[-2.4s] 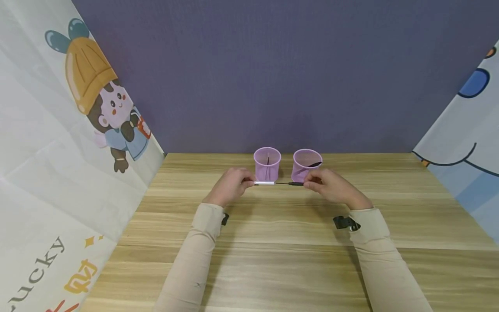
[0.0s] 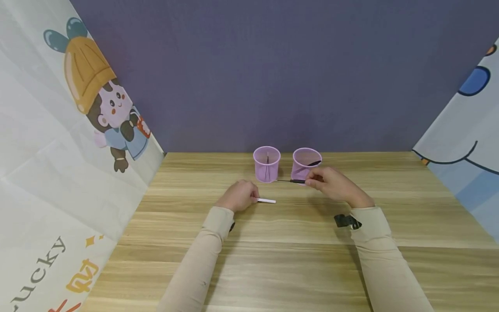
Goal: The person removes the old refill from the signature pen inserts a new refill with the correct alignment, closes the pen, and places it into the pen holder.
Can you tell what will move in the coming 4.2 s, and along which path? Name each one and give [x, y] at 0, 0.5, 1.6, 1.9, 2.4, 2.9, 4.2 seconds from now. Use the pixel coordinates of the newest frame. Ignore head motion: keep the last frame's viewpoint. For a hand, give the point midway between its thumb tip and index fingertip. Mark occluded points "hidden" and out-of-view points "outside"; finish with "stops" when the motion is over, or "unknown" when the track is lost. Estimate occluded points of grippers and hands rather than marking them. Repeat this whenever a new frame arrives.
left hand: [259, 202] [260, 203] [260, 205] [261, 205] [271, 187] [276, 185] [271, 185]

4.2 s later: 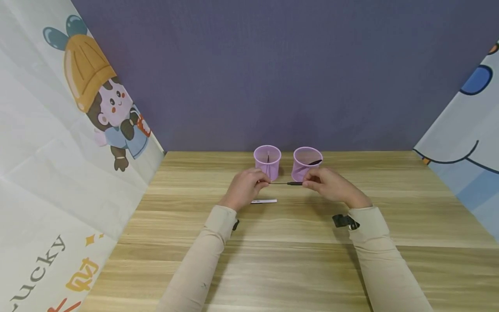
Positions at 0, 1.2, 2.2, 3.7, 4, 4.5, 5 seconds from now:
thin pen refill: [281, 183] [273, 181] [270, 180] [267, 191] [267, 191] stops
left hand: [272, 184] [263, 181] [259, 181] [258, 190] [257, 191] [257, 190] [259, 183]

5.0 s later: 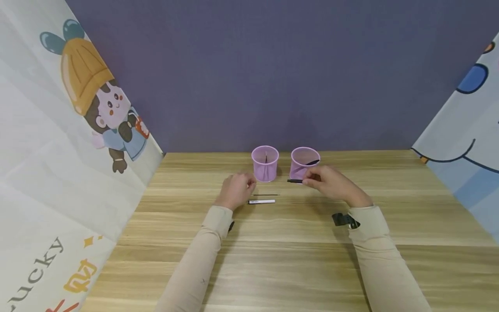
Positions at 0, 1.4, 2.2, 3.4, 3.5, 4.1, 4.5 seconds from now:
thin pen refill: hidden [266, 162] [266, 163] [262, 140] [260, 141] [257, 163] [263, 175]
left hand: [257, 184] [268, 156] [270, 156] [253, 140] [251, 142] [250, 166] [255, 176]

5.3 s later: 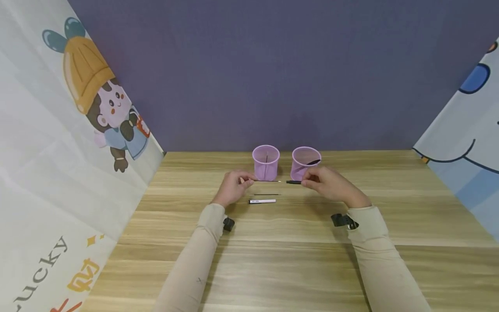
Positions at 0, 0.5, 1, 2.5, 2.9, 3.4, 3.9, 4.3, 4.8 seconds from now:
thin pen refill: [267, 181] [268, 181] [269, 182] [273, 183] [274, 184] stops
left hand: [257, 181] [258, 183] [259, 185] [261, 186] [262, 187] [264, 185] stops

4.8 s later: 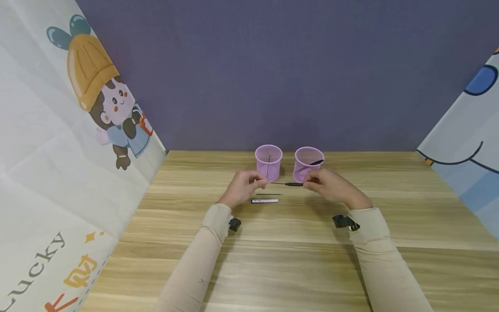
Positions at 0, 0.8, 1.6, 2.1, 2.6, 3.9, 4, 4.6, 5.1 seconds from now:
white pen barrel: [265, 201] [265, 201] [265, 201] [265, 201] [266, 201] [266, 192] [266, 191] [260, 183] [261, 183]
left hand: [268, 185] [272, 187] [273, 188] [266, 187] [261, 203] [259, 197] [258, 195] [255, 187] [255, 187]

